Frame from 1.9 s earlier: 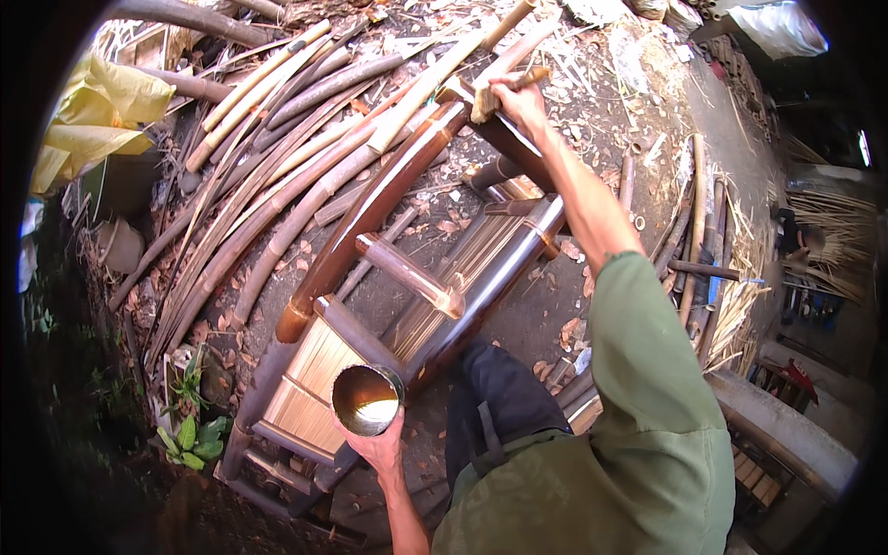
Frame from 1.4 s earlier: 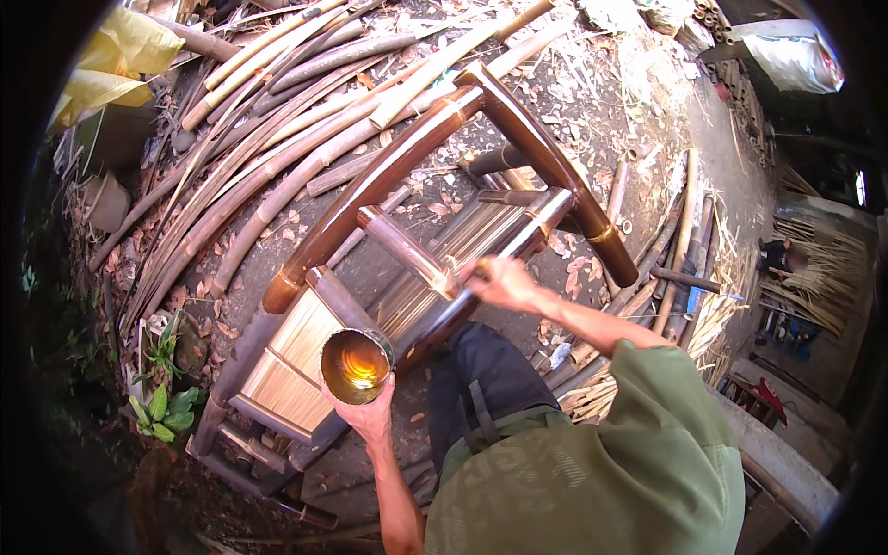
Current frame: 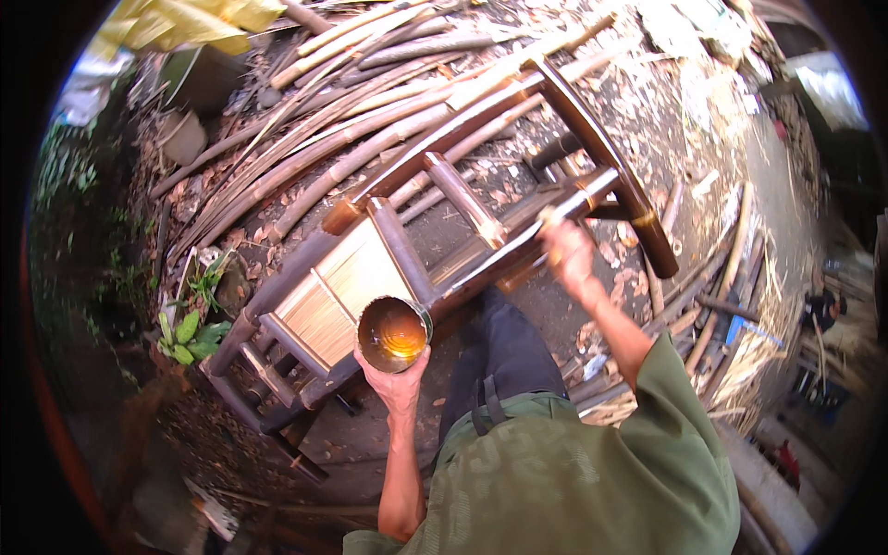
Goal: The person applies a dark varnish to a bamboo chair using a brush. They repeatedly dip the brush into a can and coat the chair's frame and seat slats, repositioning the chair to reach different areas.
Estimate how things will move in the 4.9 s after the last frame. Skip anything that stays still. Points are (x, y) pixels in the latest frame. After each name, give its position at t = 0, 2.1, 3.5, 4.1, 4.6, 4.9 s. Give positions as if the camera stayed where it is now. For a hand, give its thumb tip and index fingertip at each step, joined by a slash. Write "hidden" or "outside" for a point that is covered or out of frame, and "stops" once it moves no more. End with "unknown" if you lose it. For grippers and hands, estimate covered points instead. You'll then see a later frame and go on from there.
green metal varnish can: (394, 334) (382, 336) (380, 361) (376, 364) (377, 349) (382, 335)
wooden-handled paintbrush: (554, 239) (377, 201) (452, 252) (499, 264) (518, 173) (500, 159)
left hand: (426, 348)/(362, 329) (417, 346)/(348, 338) (414, 368)/(349, 365) (409, 368)/(346, 368) (409, 357)/(345, 350) (415, 344)/(349, 336)
right hand: (545, 246)/(539, 239) (376, 209)/(368, 205) (440, 246)/(440, 249) (503, 265)/(494, 262) (503, 178)/(502, 180) (485, 163)/(486, 166)

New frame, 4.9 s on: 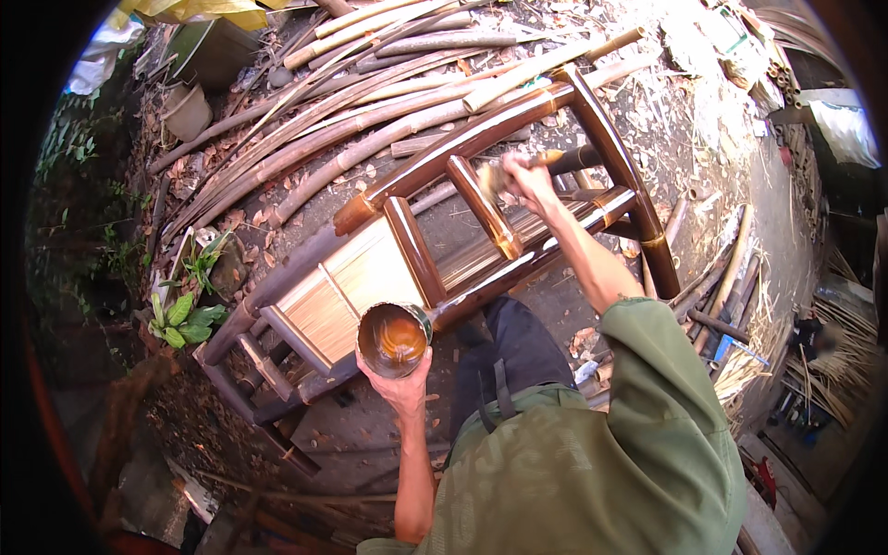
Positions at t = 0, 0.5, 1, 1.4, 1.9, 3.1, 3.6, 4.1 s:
green metal varnish can: (394, 340) (399, 337) (404, 324) (388, 369) (372, 422) (369, 423) (370, 434) (371, 437)
wooden-handled paintbrush: (519, 166) (450, 166) (567, 85) (332, 243) (330, 255) (325, 201) (276, 315) (311, 333)
left hand: (427, 351)/(360, 340) (432, 349)/(361, 341) (437, 332)/(372, 327) (421, 372)/(358, 376) (398, 417)/(351, 432) (388, 420)/(359, 438) (386, 425)/(358, 445) (385, 430)/(365, 448)
right hand: (504, 170)/(504, 172) (449, 159)/(447, 153) (545, 93)/(544, 88) (336, 250)/(322, 250) (327, 260)/(315, 256) (318, 213)/(317, 206) (286, 316)/(280, 314) (317, 337)/(312, 339)

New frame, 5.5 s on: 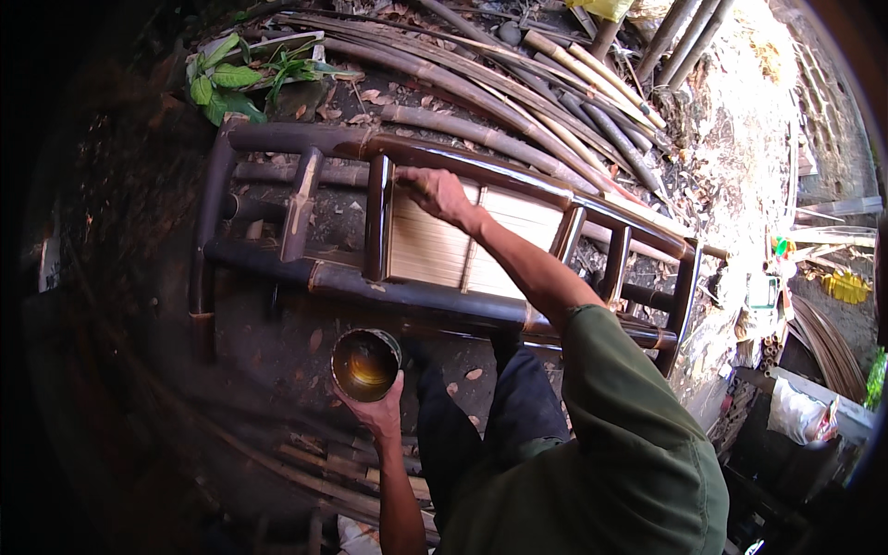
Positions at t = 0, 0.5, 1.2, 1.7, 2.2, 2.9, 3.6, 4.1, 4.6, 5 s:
green metal varnish can: (366, 364) (375, 369) (387, 355) (406, 333) (451, 331) (430, 325) (511, 289) (554, 278) (551, 299) (537, 300)
wooden-handled paintbrush: (416, 179) (435, 263) (531, 294) (558, 254) (538, 254) (570, 197) (700, 256) (599, 335) (598, 340) (643, 343)
left hand: (398, 375)/(335, 369) (408, 375)/(345, 370) (420, 367)/(354, 358) (436, 353)/(371, 328) (478, 355)/(416, 318) (460, 346)/(397, 314) (526, 315)/(487, 271) (556, 305)/(540, 253) (554, 331)/(539, 272) (540, 331)/(520, 271)
right hand: (415, 193)/(406, 168) (426, 280)/(422, 272) (527, 300)/(525, 290) (549, 251)/(551, 237) (532, 261)/(531, 259) (570, 193)/(571, 185) (692, 254)/(693, 248) (603, 346)/(600, 333) (594, 339)/(600, 330) (645, 340)/(641, 333)

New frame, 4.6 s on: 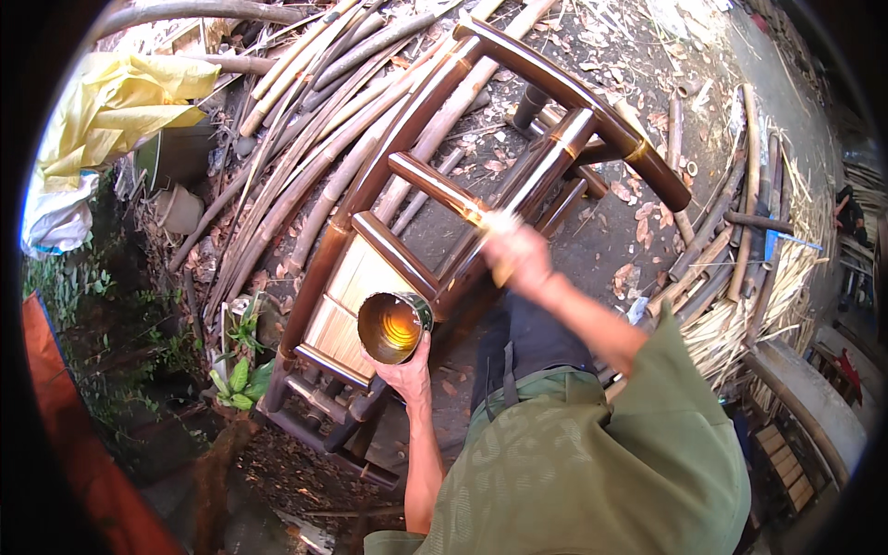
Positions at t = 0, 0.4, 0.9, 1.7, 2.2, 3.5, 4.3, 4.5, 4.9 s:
green metal varnish can: (394, 326) (394, 332) (406, 299) (433, 371) (430, 425) (435, 457) (363, 465) (352, 459) (354, 467)
wooden-handled paintbrush: (501, 250) (558, 173) (695, 193) (480, 387) (425, 430) (417, 412) (433, 336) (456, 303) (371, 398)
left hand: (426, 333)/(363, 334) (424, 340)/(359, 345) (438, 311)/(372, 305) (465, 379)/(398, 382) (461, 418)/(404, 435) (459, 454)/(421, 468) (378, 464)/(356, 476) (365, 459)/(344, 470) (369, 466)/(345, 473)
right hand: (497, 253)/(489, 245) (554, 170)/(545, 168) (691, 187)/(693, 182) (467, 400)/(445, 369) (431, 440)/(413, 428) (409, 416)/(404, 396) (430, 337)/(422, 332) (447, 308)/(444, 304) (378, 400)/(370, 399)

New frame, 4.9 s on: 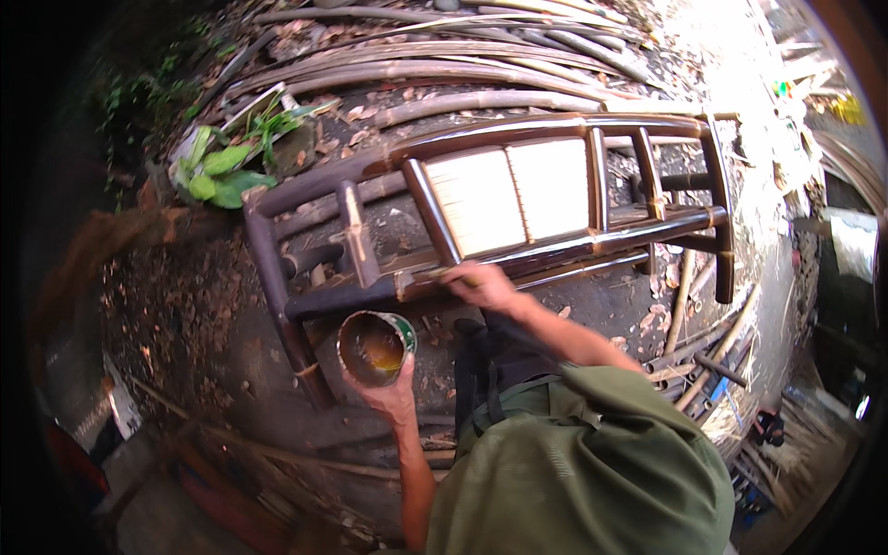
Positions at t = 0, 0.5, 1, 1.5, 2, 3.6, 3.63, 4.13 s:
green metal varnish can: (376, 347) (378, 363) (391, 382) (392, 390) (400, 396) (382, 390) (383, 390) (392, 382)
wooden-handled paintbrush: (452, 277) (434, 275) (445, 267) (407, 290) (398, 286) (382, 231) (388, 254) (413, 244)
left hand: (409, 356)/(345, 351) (411, 363)/(355, 374) (419, 375)/(368, 395) (420, 379)/(375, 402) (423, 382)/(387, 411) (409, 382)/(364, 405) (410, 382)/(364, 404) (423, 377)/(371, 396)
right hand: (457, 284)/(451, 277) (433, 286)/(430, 290) (443, 272)/(441, 276) (411, 299)/(412, 286) (394, 294)/(397, 295) (387, 239)/(380, 239) (392, 259)/(384, 260) (397, 247)/(394, 246)

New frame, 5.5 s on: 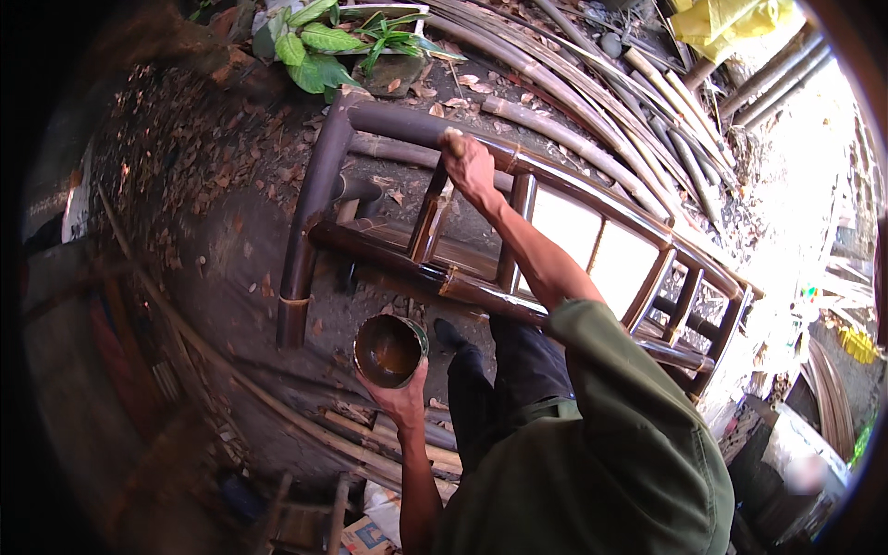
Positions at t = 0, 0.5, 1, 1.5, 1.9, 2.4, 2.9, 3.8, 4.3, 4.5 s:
green metal varnish can: (390, 350) (394, 337) (378, 344) (379, 340) (378, 333) (392, 320) (386, 331) (389, 356) (405, 362) (407, 352)
wooden-handled paintbrush: (454, 143) (454, 154) (422, 155) (417, 88) (455, 96) (670, 219) (393, 103) (506, 301) (645, 352) (546, 332)
left hand: (424, 361)/(360, 350) (428, 346)/(364, 340) (414, 349)/(353, 350) (412, 344)/(353, 343) (411, 343)/(351, 335) (426, 332)/(362, 324) (422, 340)/(358, 328) (421, 369)/(354, 358) (429, 382)/(373, 356) (429, 374)/(375, 341)
right hand: (461, 145)/(458, 137) (452, 158)/(445, 156) (427, 168)/(437, 157) (415, 104)/(414, 89) (444, 97)/(443, 65) (655, 206)/(656, 206) (395, 112)/(397, 104) (496, 305)/(493, 299) (640, 347)/(642, 342) (537, 337)/(538, 330)

